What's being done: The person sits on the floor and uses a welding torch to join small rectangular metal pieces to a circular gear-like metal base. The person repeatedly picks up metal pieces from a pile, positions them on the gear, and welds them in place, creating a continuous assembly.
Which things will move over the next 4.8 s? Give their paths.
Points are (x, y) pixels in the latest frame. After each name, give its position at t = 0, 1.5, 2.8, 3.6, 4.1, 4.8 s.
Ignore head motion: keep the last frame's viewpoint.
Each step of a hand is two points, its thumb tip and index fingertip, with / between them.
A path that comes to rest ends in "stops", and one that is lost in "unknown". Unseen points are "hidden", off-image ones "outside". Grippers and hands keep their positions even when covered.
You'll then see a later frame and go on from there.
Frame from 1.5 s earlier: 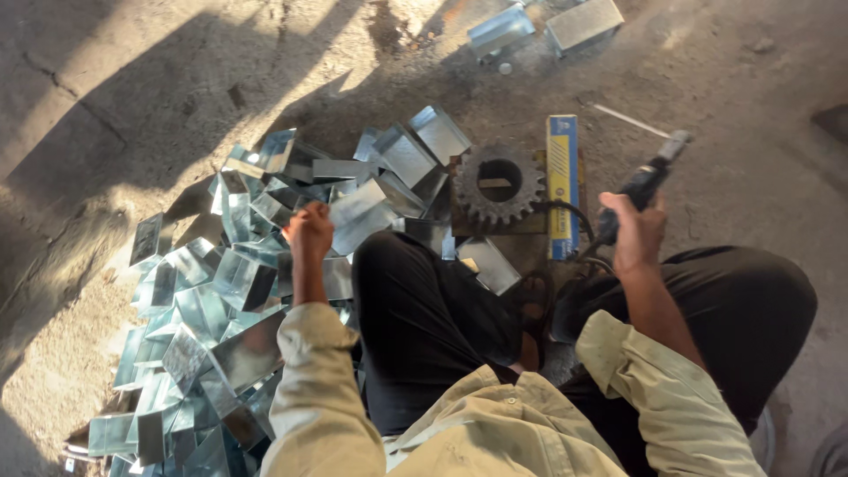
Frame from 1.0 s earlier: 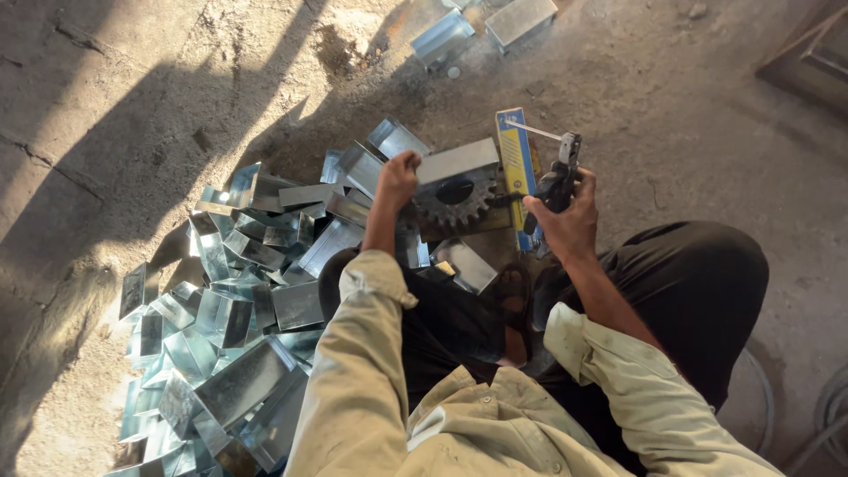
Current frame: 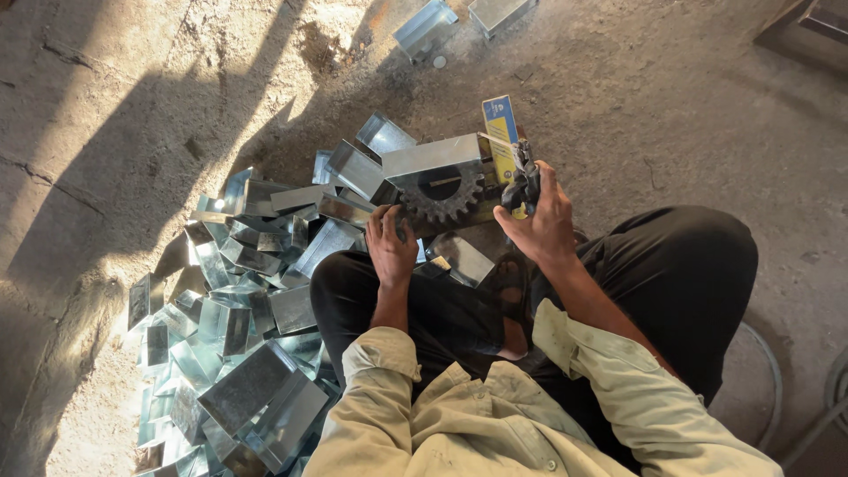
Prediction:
folded rectangular sheet-metal piece: (432, 159) (432, 159) (436, 160) (424, 143) stops
left hand: (405, 221)/(397, 206) (402, 225)/(395, 210) (441, 181)/(427, 141) (420, 151)/(426, 155) (424, 151)/(430, 160) (427, 150)/(423, 170)

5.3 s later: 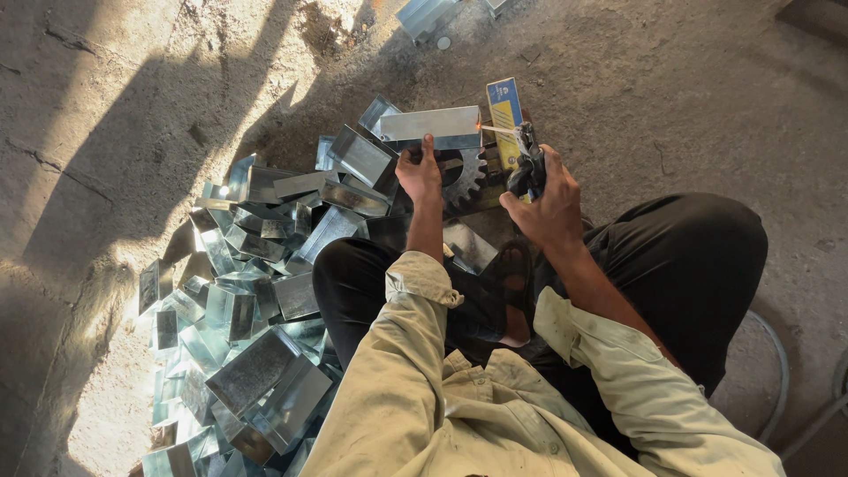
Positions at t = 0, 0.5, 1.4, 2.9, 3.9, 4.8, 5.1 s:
black welding electrode holder with rod: (527, 164) (530, 162) (532, 160) (547, 154) (528, 165) stops
folded rectangular sheet-metal piece: (431, 127) (427, 125) (430, 127) (431, 151) (436, 147) (435, 155) (435, 155)
left hand: (428, 134)/(430, 154) (429, 133)/(429, 139) (428, 133)/(423, 142) (438, 152)/(438, 145) (435, 136)/(430, 120) (414, 195)/(390, 173) (410, 197)/(391, 176)
right hand: (506, 194)/(538, 145) (507, 193)/(537, 145) (509, 190)/(542, 143) (518, 181)/(555, 134) (507, 193)/(536, 145) stops

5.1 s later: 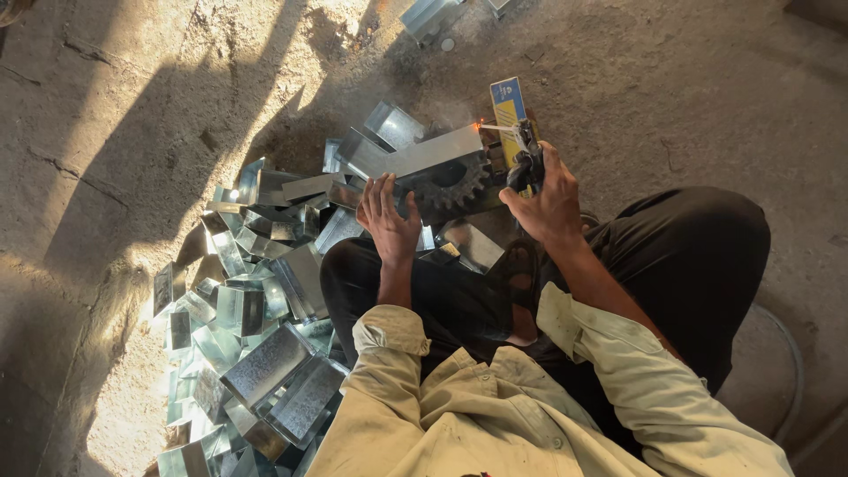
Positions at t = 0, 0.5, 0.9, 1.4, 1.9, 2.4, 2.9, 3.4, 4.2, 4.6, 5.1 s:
left hand: (410, 195)/(390, 174) (410, 195)/(392, 175) (407, 192)/(387, 175) (410, 191)/(389, 171) (442, 176)/(431, 149) (445, 179)/(429, 149) (424, 212)/(399, 187) (422, 213)/(401, 186) (425, 212)/(406, 185) (426, 212)/(406, 185) (422, 194)/(391, 167)

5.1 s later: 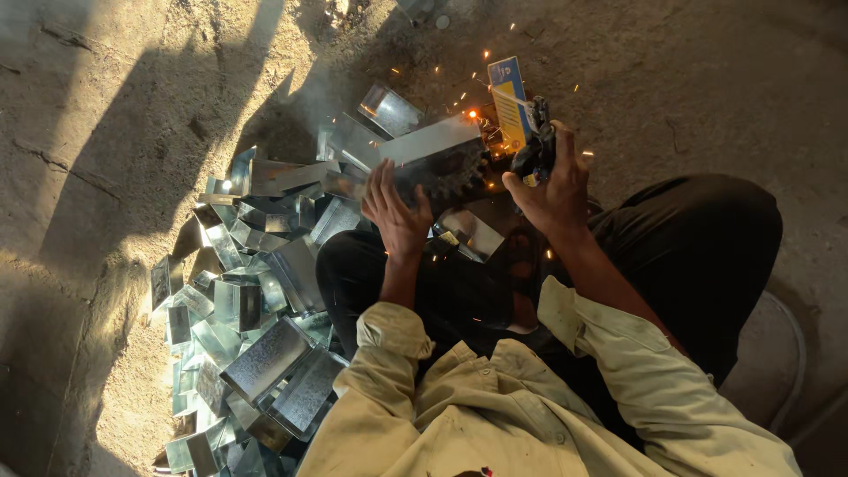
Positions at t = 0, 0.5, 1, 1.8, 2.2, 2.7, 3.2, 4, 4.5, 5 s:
black welding electrode holder with rod: (535, 144) (544, 141) (542, 131) (562, 136) (543, 147) (514, 163) (514, 164) (518, 163) (516, 164) (538, 150)
folded rectangular sheet-metal piece: (432, 143) (411, 116) (374, 137) (386, 147) (418, 143) (415, 125) stops
left hand: (421, 186)/(389, 158) (406, 144)/(383, 111) (371, 172)/(328, 144) (405, 164)/(388, 155) (414, 141)/(410, 136) (419, 132)/(425, 136) (427, 131)/(425, 139) (428, 128)/(424, 137) (428, 133)/(426, 137) (385, 177)/(395, 168)
right hand: (506, 173)/(547, 122) (515, 164)/(556, 117) (512, 156)/(549, 112) (528, 156)/(565, 120) (513, 167)/(546, 130) (493, 186)/(521, 147) (494, 190)/(522, 149) (499, 188)/(526, 149) (497, 190)/(520, 154) (513, 173)/(541, 142)

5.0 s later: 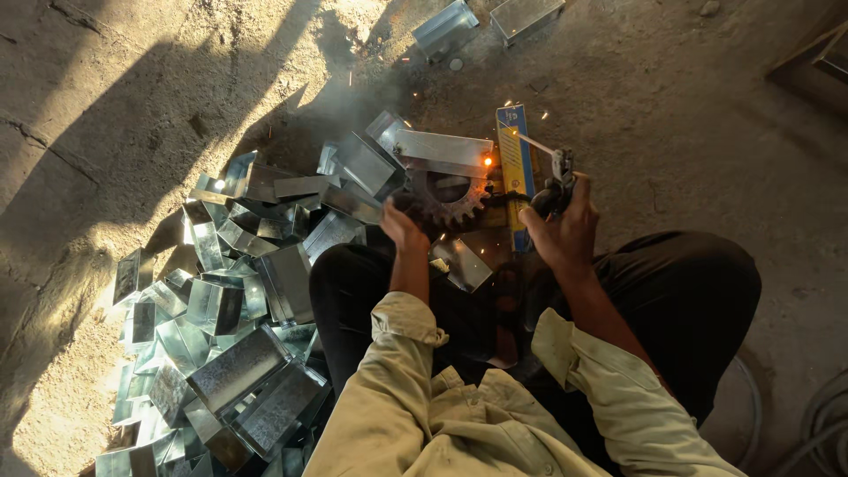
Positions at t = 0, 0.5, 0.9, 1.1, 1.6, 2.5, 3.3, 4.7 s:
black welding electrode holder with rod: (554, 189) (572, 186) (581, 189) (589, 196) (651, 245) (664, 252) (537, 188) (540, 187)
folded rectangular sheet-metal piece: (445, 151) (447, 151) (450, 146) (458, 136) hidden hidden hidden hidden
folded rectangular sheet-metal piece: (364, 162) (364, 162) (364, 162) (364, 162) (364, 162) (367, 29) (448, 170) (444, 161)
left hand: (388, 195)/(398, 188) (431, 166)/(440, 164) (447, 153)/(453, 150) (455, 146)/(461, 142) (442, 50)/outside (380, 60)/(371, 42) (437, 146)/(421, 149) (426, 139)/(422, 142)
right hand: (528, 208)/(557, 183) (541, 201)/(573, 178) (548, 207)/(580, 183) (555, 214)/(593, 190) (600, 260)/(646, 234) (612, 258)/(664, 227) (511, 203)/(548, 169) (515, 205)/(546, 177)

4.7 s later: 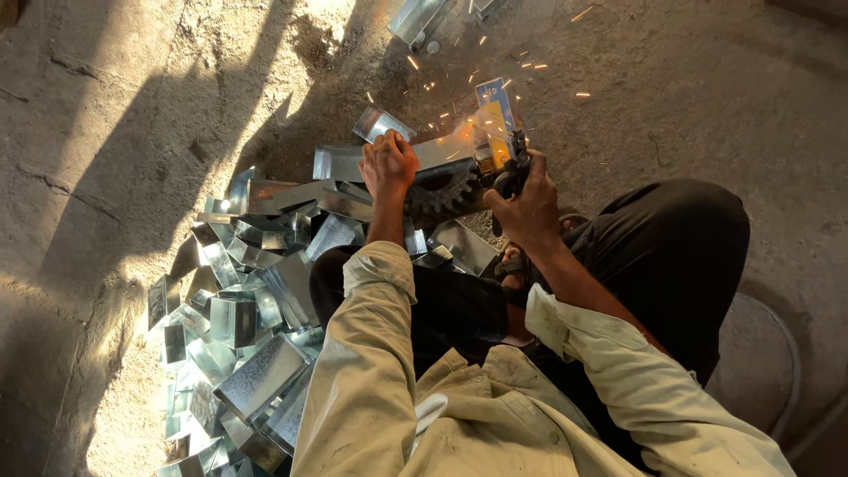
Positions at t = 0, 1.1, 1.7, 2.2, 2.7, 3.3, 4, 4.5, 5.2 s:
folded rectangular sheet-metal piece: (431, 154) (429, 152) (428, 155) (427, 156) (405, 130) (416, 132) (415, 132) (417, 131) (421, 141)
left hand: (399, 137)/(397, 141) (403, 137)/(397, 136) (405, 142)/(396, 138) (424, 149)/(411, 142) (411, 135)/(406, 131) (417, 139)/(415, 144) (418, 141)/(418, 141) (420, 142)/(421, 143) (421, 170)/(425, 155)

